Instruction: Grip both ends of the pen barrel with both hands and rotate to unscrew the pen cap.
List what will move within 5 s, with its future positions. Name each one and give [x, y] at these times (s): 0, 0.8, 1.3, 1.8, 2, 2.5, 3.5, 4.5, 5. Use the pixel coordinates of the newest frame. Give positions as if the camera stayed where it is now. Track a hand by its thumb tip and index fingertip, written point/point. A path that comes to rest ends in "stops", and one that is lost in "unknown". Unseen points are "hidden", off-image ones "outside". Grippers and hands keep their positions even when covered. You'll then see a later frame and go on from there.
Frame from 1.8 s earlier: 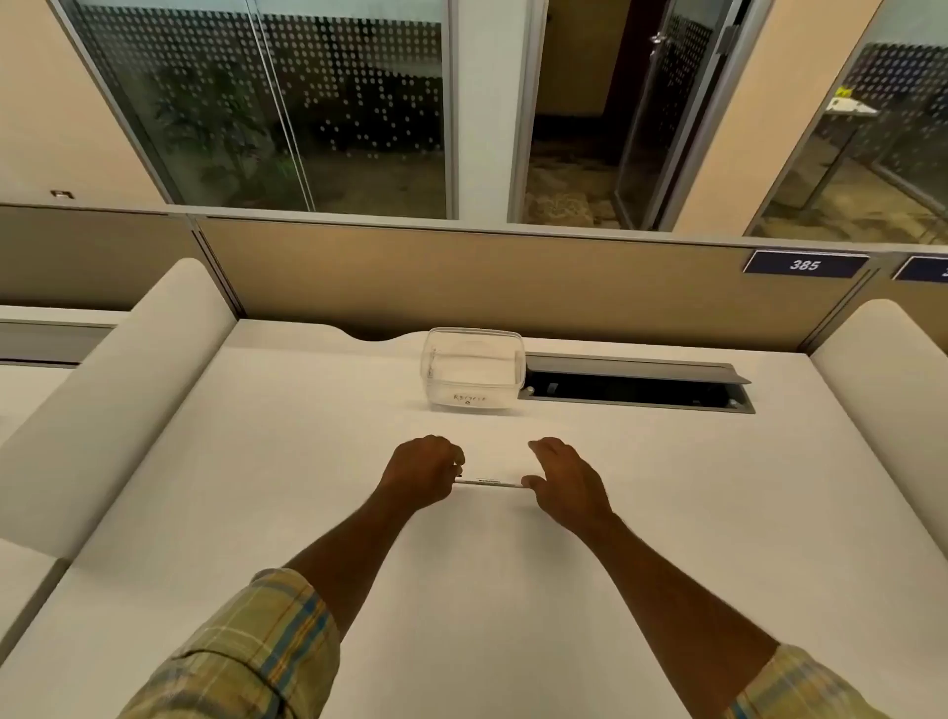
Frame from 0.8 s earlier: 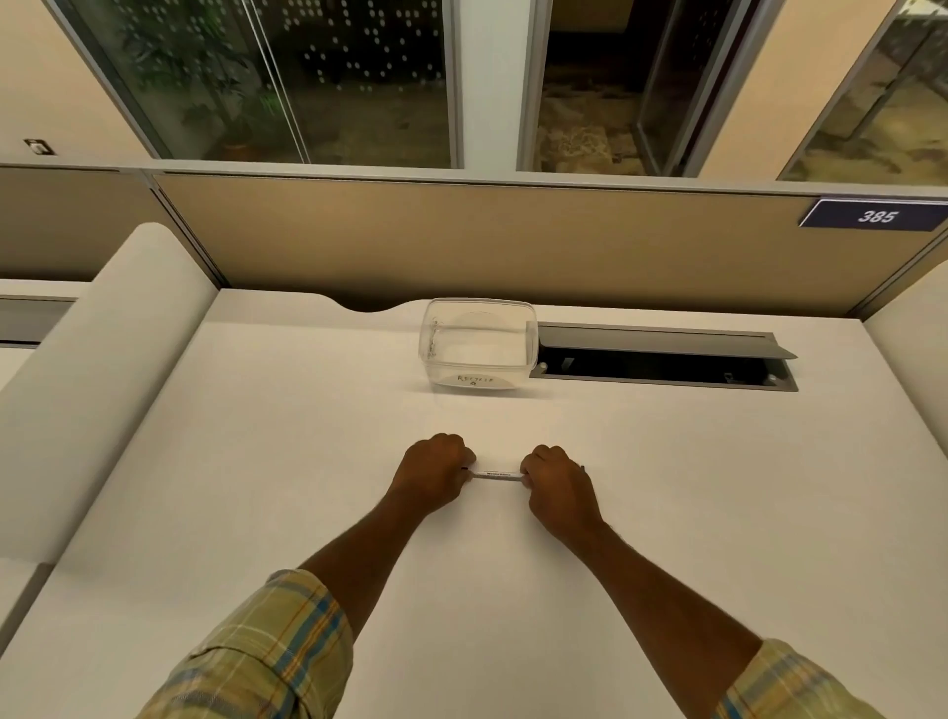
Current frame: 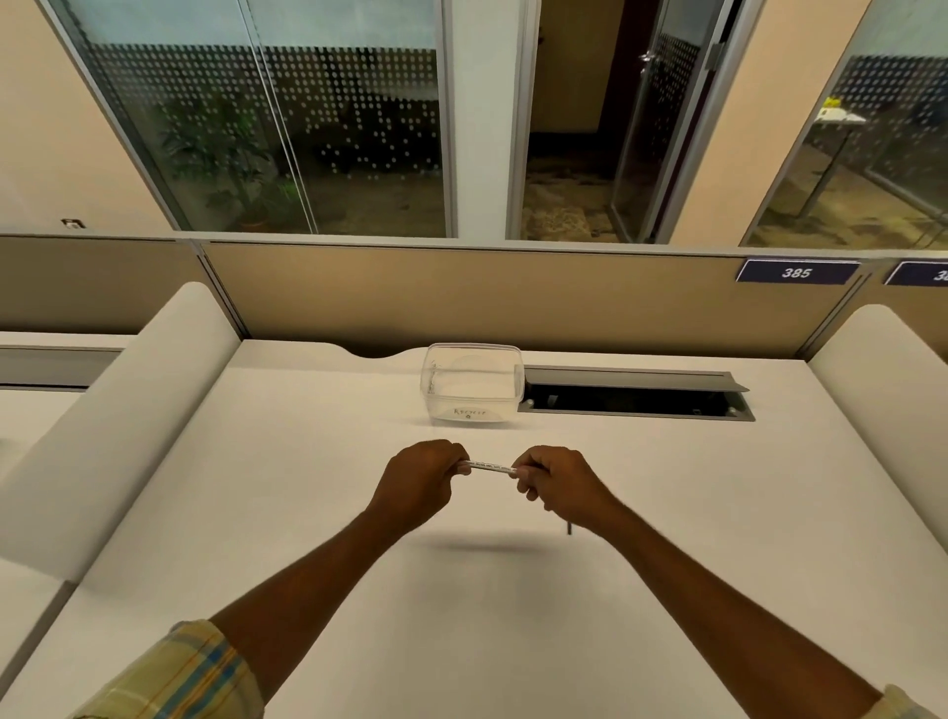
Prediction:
white pen barrel: [486, 467] [494, 462] [482, 463] [481, 439] [476, 437] [487, 430] [492, 419] stops
left hand: [455, 461]/[461, 468] [443, 459]/[449, 487] [417, 451]/[436, 462] [424, 432]/[435, 463] [415, 430]/[431, 445] [435, 428]/[450, 461] [435, 411]/[451, 426] stops
right hand: [526, 474]/[517, 481] [566, 465]/[553, 473] [533, 466]/[530, 506] [565, 452]/[547, 461] [532, 436]/[523, 474] [571, 430]/[552, 441] [552, 416]/[540, 449] [553, 419]/[545, 427] [548, 417]/[544, 439]

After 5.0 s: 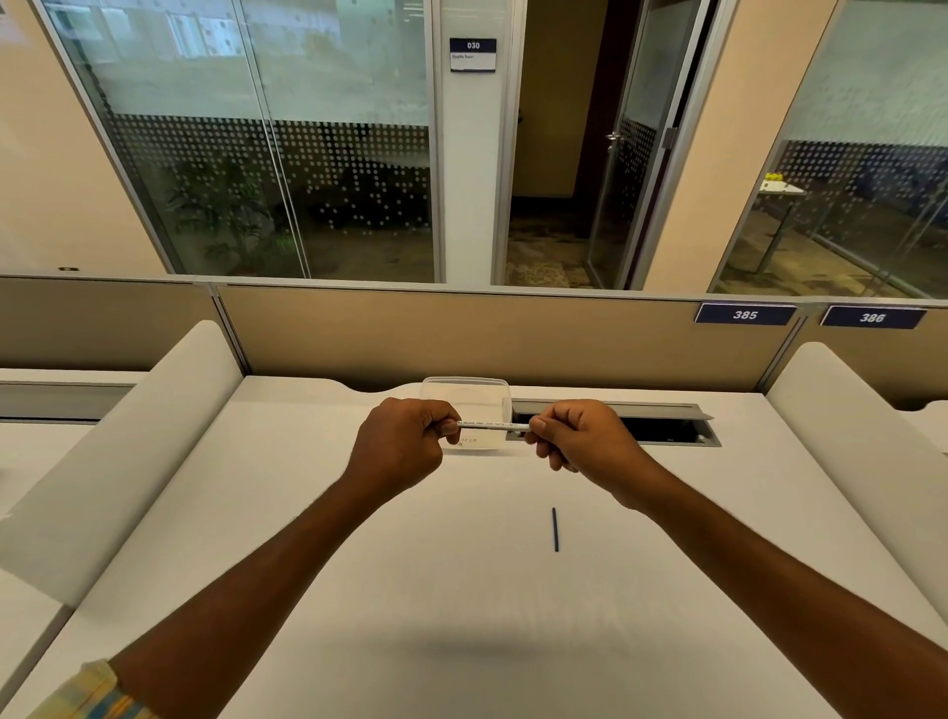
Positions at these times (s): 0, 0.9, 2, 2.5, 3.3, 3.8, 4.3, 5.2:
white pen barrel: [484, 426] [480, 431] [484, 442] [482, 443] [484, 452] [488, 454] [490, 465] [492, 470]
left hand: [435, 418]/[449, 435] [429, 427]/[442, 444] [431, 437]/[446, 452] [431, 438]/[444, 454] [433, 444]/[442, 460] [436, 448]/[445, 470] [430, 460]/[447, 473] [436, 464]/[450, 475]
right hand: [534, 423]/[531, 441] [527, 430]/[526, 439] [533, 436]/[531, 473] [532, 434]/[528, 459] [533, 445]/[531, 472] [546, 458]/[538, 468] [535, 465]/[539, 500] [535, 475]/[535, 510]

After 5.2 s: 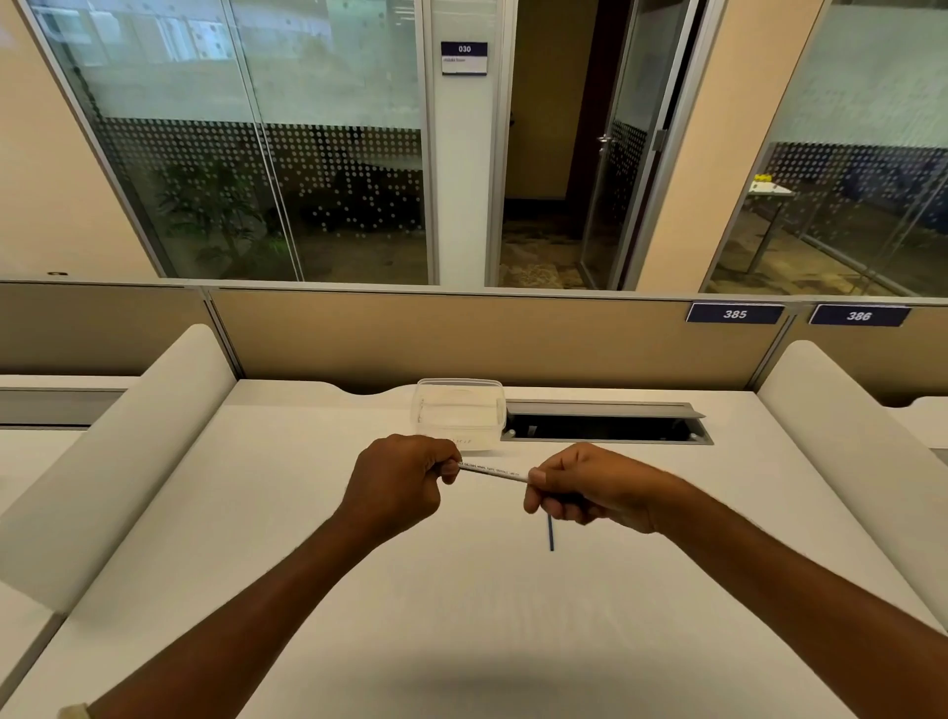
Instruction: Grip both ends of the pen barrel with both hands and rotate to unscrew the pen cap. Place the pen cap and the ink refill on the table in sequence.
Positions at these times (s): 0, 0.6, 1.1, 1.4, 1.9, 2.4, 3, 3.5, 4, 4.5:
white pen barrel: [486, 470] [487, 481] [488, 493] [483, 486] [472, 487] [452, 485] [451, 488] [446, 500] [444, 513] [437, 518]
short black pen cap: hidden hidden hidden hidden [520, 481] [537, 471] [532, 475] [526, 491] stops
left hand: [430, 464]/[444, 475] [439, 481]/[449, 508] [443, 499]/[451, 524] [438, 481]/[448, 502] [424, 487]/[431, 512] [419, 495]/[427, 516] [422, 501]/[435, 512] [418, 511]/[436, 520] [414, 524]/[433, 530] [408, 531]/[429, 533]
right hand: [529, 474]/[529, 509] [536, 480]/[536, 480] [550, 474]/[540, 478] [520, 474]/[525, 507] [539, 475]/[537, 495] [544, 477]/[536, 466] [542, 482]/[539, 478] [536, 489]/[532, 489] [534, 496]/[533, 491] [545, 491]/[545, 485]

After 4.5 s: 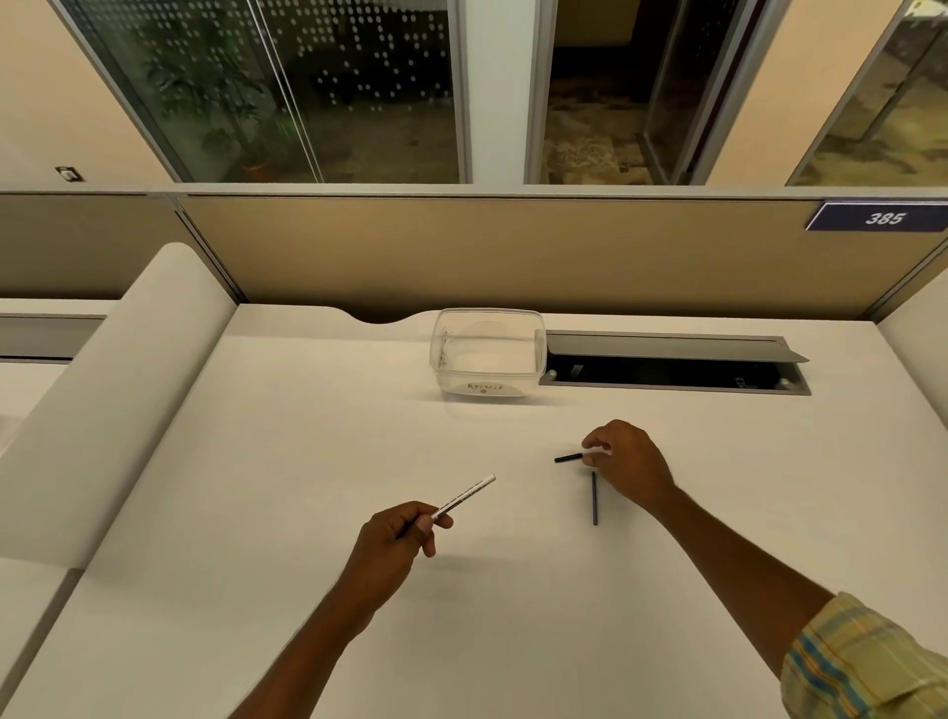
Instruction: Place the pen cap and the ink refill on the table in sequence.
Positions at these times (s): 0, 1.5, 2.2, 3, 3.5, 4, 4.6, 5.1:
white pen barrel: [458, 501] [461, 510] [466, 506] [443, 499] [398, 501] [373, 509] [355, 523] [370, 519]
blue ink refill: hidden hidden hidden [466, 519] [438, 534] [438, 534] [434, 524] [428, 521]
left hand: [423, 516]/[448, 520] [470, 497]/[467, 502] [472, 496]/[468, 495] [439, 488]/[437, 484] [395, 491]/[391, 490] [356, 522]/[354, 516] [325, 546]/[340, 536] [340, 537]/[359, 530]
right hand: [591, 459]/[591, 450] [618, 548]/[613, 557] [605, 546]/[600, 555] [602, 564]/[595, 576] [579, 572]/[573, 581] [490, 553]/[492, 545] [451, 524]/[455, 515] [461, 526]/[452, 519]

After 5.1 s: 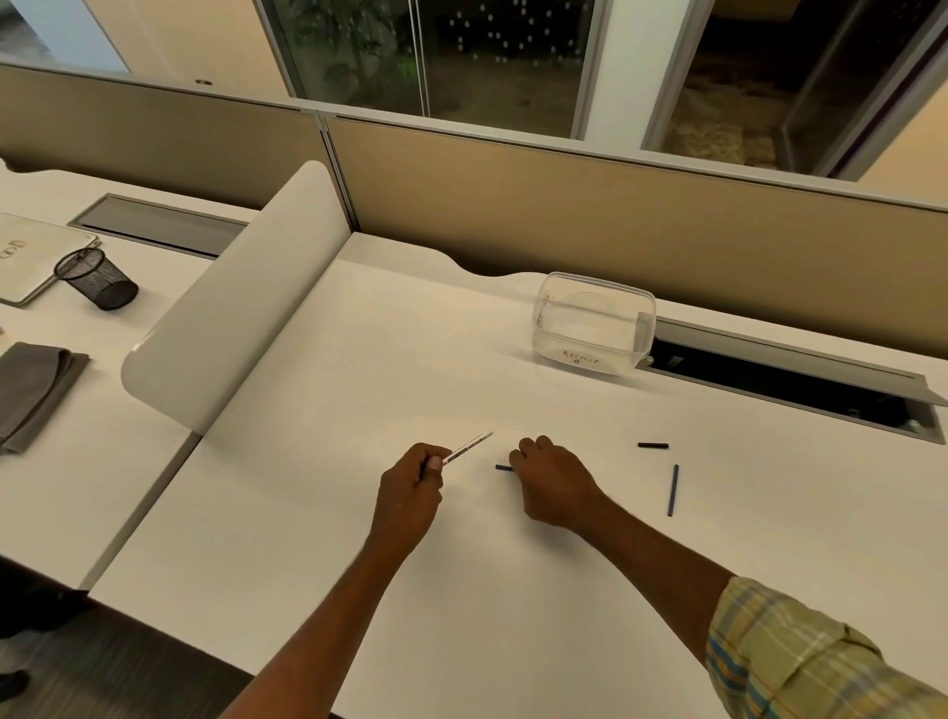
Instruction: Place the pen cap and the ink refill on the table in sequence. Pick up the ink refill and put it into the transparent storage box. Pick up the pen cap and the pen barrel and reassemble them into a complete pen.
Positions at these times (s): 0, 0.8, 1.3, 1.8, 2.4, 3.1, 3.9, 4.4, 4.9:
white pen barrel: [461, 452] [477, 444] [485, 419] [497, 407] [497, 411] [512, 443] [539, 484] stops
blue ink refill: [512, 468] [525, 455] [579, 337] [578, 323] [578, 325] [591, 313] stops
left hand: [431, 461]/[450, 459] [444, 453]/[466, 441] [453, 434]/[471, 445] [469, 427]/[481, 427] [469, 432]/[478, 432] [479, 466]/[490, 468] [499, 511]/[516, 511] stops
right hand: [539, 482]/[529, 474] [537, 459]/[539, 453] [595, 344]/[594, 346] [595, 324]/[592, 326] [600, 317]/[593, 322] [670, 412]/[666, 415] [691, 482]/[689, 478] [689, 484]/[685, 481] [698, 477]/[697, 481]

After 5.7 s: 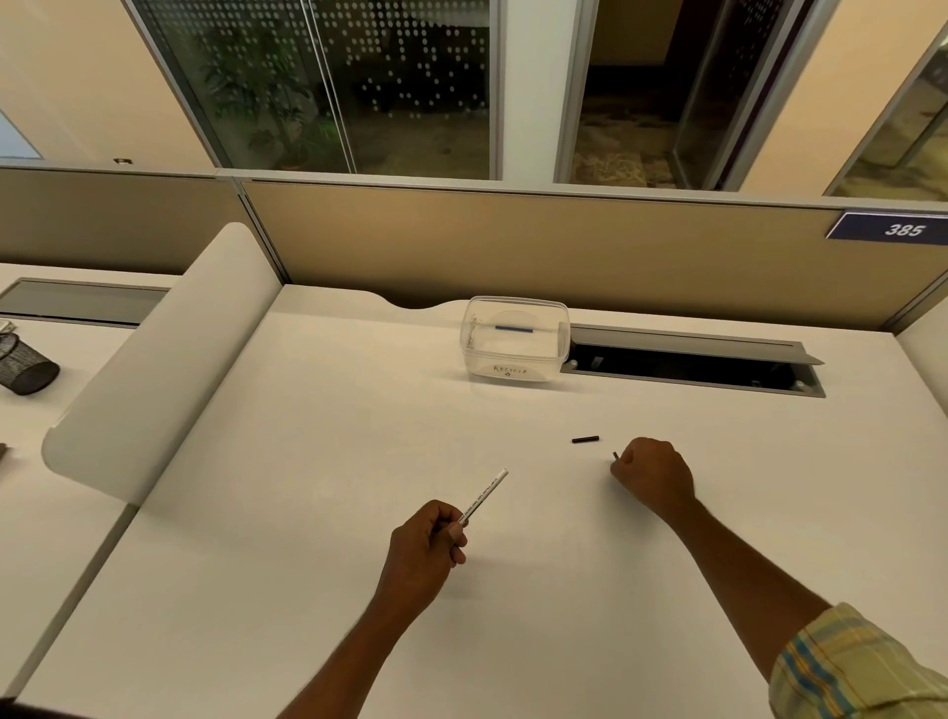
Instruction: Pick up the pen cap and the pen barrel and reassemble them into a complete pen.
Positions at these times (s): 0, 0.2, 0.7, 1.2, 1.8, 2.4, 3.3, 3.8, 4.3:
white pen barrel: [480, 500] [483, 501] [491, 498] [492, 495] [494, 493] [490, 489] [478, 465] [483, 470] [491, 479]
short black pen cap: [585, 439] [585, 439] [585, 439] [585, 439] [585, 439] [585, 439] [583, 435] [549, 436] [535, 443]
blue ink refill: [618, 461] [614, 464] [564, 435] [538, 442] [529, 454] hidden hidden hidden hidden
left hand: [446, 532]/[460, 531] [447, 534]/[462, 531] [453, 532]/[469, 530] [455, 529]/[470, 529] [457, 527]/[472, 526] [455, 520]/[470, 518] [447, 493]/[462, 487] [450, 498]/[463, 496] [453, 504]/[469, 506]
right hand: [623, 468]/[628, 473] [617, 460]/[618, 464] [570, 430]/[569, 425] [547, 438]/[546, 428] [537, 451]/[537, 439] [559, 469]/[561, 467] [597, 438]/[596, 438] [565, 437]/[558, 430] [553, 441]/[546, 434]

